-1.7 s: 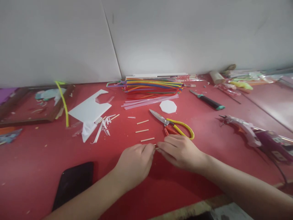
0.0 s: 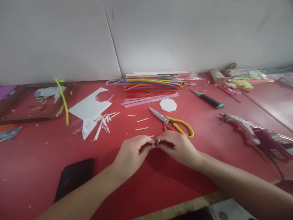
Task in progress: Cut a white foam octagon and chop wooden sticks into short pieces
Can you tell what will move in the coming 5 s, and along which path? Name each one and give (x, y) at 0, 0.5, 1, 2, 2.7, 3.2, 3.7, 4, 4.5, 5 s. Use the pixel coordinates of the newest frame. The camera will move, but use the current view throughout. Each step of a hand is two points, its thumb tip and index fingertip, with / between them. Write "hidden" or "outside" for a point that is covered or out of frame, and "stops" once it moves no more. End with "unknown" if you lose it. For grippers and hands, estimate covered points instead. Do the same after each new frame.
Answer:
left hand: (151, 144)/(155, 144) (154, 146)/(156, 143) (156, 146)/(157, 147) (154, 144)/(156, 143) (161, 149)/(158, 146) (156, 147)/(156, 146) stops
right hand: (159, 143)/(155, 144) (159, 144)/(156, 149) (160, 147)/(156, 150) (155, 143)/(157, 147) (154, 157)/(163, 159) (154, 151)/(158, 149) (158, 144)/(156, 146) (159, 142)/(156, 146) (159, 144)/(158, 148) (159, 144)/(157, 148)

